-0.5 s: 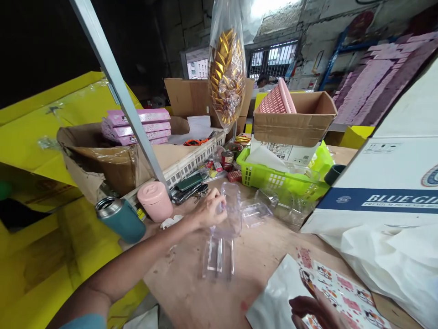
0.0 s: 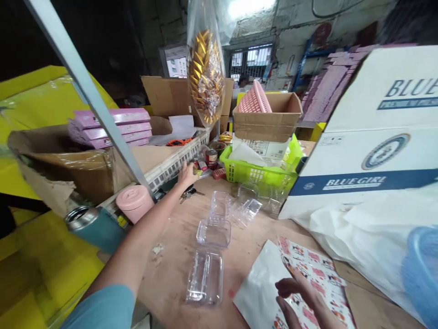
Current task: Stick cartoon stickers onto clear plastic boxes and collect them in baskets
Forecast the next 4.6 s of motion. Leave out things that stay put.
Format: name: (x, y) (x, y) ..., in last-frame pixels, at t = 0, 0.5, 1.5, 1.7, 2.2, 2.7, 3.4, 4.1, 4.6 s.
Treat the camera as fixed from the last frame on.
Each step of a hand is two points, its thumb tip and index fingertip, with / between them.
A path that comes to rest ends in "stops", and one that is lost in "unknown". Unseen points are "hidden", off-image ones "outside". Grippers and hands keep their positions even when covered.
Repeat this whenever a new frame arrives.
clear plastic box: (205, 278) (205, 278) (202, 293) (221, 303) (204, 303) (258, 315) outside outside outside
cartoon sticker: hidden (299, 275) (306, 308) (270, 267) (281, 233) (287, 246) outside outside outside
left hand: (201, 174)/(198, 168) (190, 215)/(193, 207) outside/(196, 255) outside/(205, 259) (206, 323)/(207, 326) (240, 301)/(256, 301) outside outside outside

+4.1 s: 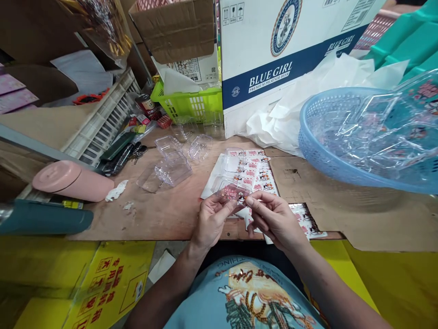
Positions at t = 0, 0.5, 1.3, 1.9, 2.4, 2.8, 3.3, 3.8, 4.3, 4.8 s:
white sticker sheet, partly peeled: (224, 174) (224, 174) (224, 174) (224, 174) (224, 174) (224, 174) (224, 174) (231, 183) (227, 179) (224, 179)
clear plastic box: (231, 193) (229, 194) (234, 195) (234, 195) (233, 196) (236, 192) (239, 196) outside hidden hidden
cartoon sticker: (235, 196) (234, 196) (237, 196) (236, 196) (236, 198) (236, 196) (241, 201) outside hidden hidden
left hand: (239, 202)/(239, 197) (237, 202)/(238, 192) (228, 195)/(235, 195) (228, 195)/(234, 196) (234, 198)/(239, 198) (231, 197)/(237, 197) (234, 200)/(238, 199) (229, 183)/(227, 184) (224, 202)/(227, 196) (217, 214)/(216, 210)
right hand: (250, 199)/(247, 208) (247, 198)/(246, 206) (243, 198)/(244, 206) (245, 197)/(248, 209) (244, 196)/(251, 210) (248, 198)/(259, 176) (254, 195)/(248, 181) outside (245, 203)/(235, 195) (233, 203)/(233, 206)

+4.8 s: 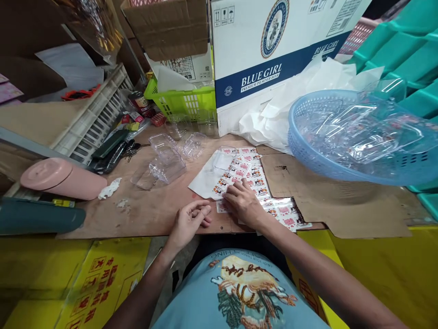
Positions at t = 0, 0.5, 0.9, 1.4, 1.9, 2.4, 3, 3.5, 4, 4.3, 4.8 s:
clear plastic box: (223, 162) (223, 162) (223, 162) (223, 162) (223, 162) (219, 170) (252, 178) (243, 185) (241, 185) (242, 185) (244, 188)
cartoon sticker: hidden hidden (224, 190) (229, 183) (242, 185) (259, 186) (253, 153) (242, 191) stops
left hand: (210, 209)/(210, 206) (217, 198)/(220, 196) (222, 199)/(223, 195) (225, 200)/(224, 194) (224, 191)/(247, 210) (233, 189)/(229, 169) (239, 188)/(242, 186) (243, 196)/(244, 187) (241, 198)/(242, 188) (242, 198)/(242, 188) (238, 190)/(239, 191)
right hand: (226, 199)/(226, 202) (223, 202)/(224, 199) (230, 190)/(230, 197) (228, 188)/(228, 195) (241, 193)/(246, 178) (261, 184)/(258, 190) (242, 193)/(254, 150) (266, 211)/(246, 197) (260, 206)/(244, 197) (257, 204)/(243, 197) (252, 203)/(239, 200)

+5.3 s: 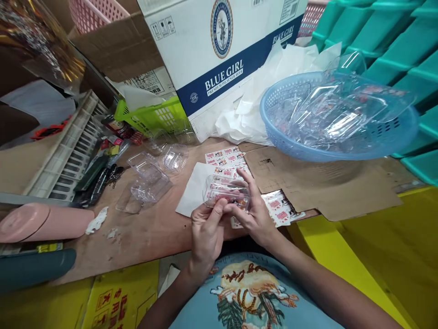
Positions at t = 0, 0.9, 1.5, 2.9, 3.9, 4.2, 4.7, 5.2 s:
white sticker sheet, partly peeled: (198, 187) (225, 185) (218, 204) (209, 216) stops
clear plastic box: (174, 159) (174, 159) (174, 159) (170, 159) (188, 152) stops
cartoon sticker: hidden hidden (205, 176) (212, 145) (212, 157) (220, 158) (231, 155) (230, 142)
left hand: (225, 200)/(228, 198) (209, 174)/(211, 169) (211, 187)/(213, 180) (176, 152)/(177, 151) (216, 162)/(219, 158) (223, 167)/(225, 163) (223, 183)/(224, 186) (218, 184)/(224, 186)
right hand: (229, 207)/(239, 173) (229, 165)/(227, 152) (209, 181)/(208, 183) (232, 162)/(225, 146) (219, 181)/(220, 152) (235, 173)/(226, 156) (240, 170)/(238, 150) (241, 174)/(236, 141)

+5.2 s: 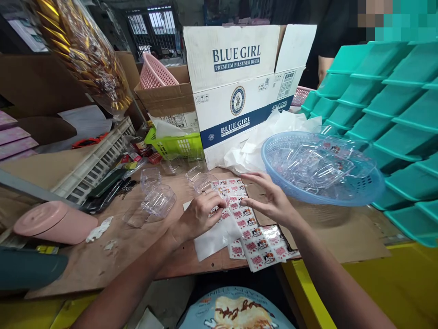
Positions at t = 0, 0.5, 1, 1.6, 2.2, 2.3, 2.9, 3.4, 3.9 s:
clear plastic box: (198, 178) (198, 178) (198, 178) (198, 178) (199, 179) (208, 185) (225, 197) (221, 206) (221, 207)
cartoon sticker: (236, 175) (233, 201) (242, 186) (245, 173) (249, 162) (251, 156) (244, 163) (225, 210) (225, 211)
left hand: (222, 208)/(227, 211) (223, 211)/(227, 214) (231, 209)/(232, 210) (233, 193)/(234, 191) (210, 196)/(210, 197) (217, 201)/(217, 203) (222, 206)/(227, 203) (230, 216)/(231, 209) (230, 218)/(231, 209)
right hand: (242, 201)/(241, 175) (241, 203)/(239, 203) (240, 200)/(241, 184) (245, 192)/(246, 177) (243, 203)/(255, 169) (228, 218)/(252, 170) (224, 210)/(248, 171) (267, 240)/(237, 211) (261, 236)/(236, 214)

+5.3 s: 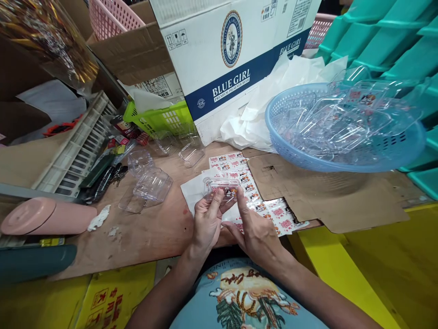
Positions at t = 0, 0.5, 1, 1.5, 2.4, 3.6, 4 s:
white sticker sheet, partly peeled: (197, 194) (197, 194) (218, 201) (219, 201) (224, 202) (176, 227) (176, 227)
clear plastic box: (220, 189) (258, 181) (365, 94) hidden hidden hidden hidden
clear plastic box: (153, 186) (153, 186) (153, 186) (153, 186) (153, 186) (156, 188) (170, 190)
cartoon sticker: (224, 194) (250, 187) hidden hidden hidden hidden hidden
cartoon sticker: hidden hidden hidden hidden (228, 179) (207, 164) (217, 141)
left hand: (223, 192)/(227, 190) (232, 196)/(240, 191) (206, 177)/(202, 177) (205, 189)/(206, 180) (214, 187)/(217, 192) (157, 180)/(161, 187) (184, 189)/(183, 186)
right hand: (226, 224)/(234, 189) (267, 190)/(281, 151) (268, 144)/(271, 117) (216, 170)/(221, 177) (228, 169)/(226, 176) (201, 201)/(207, 166) (215, 184)/(219, 158)

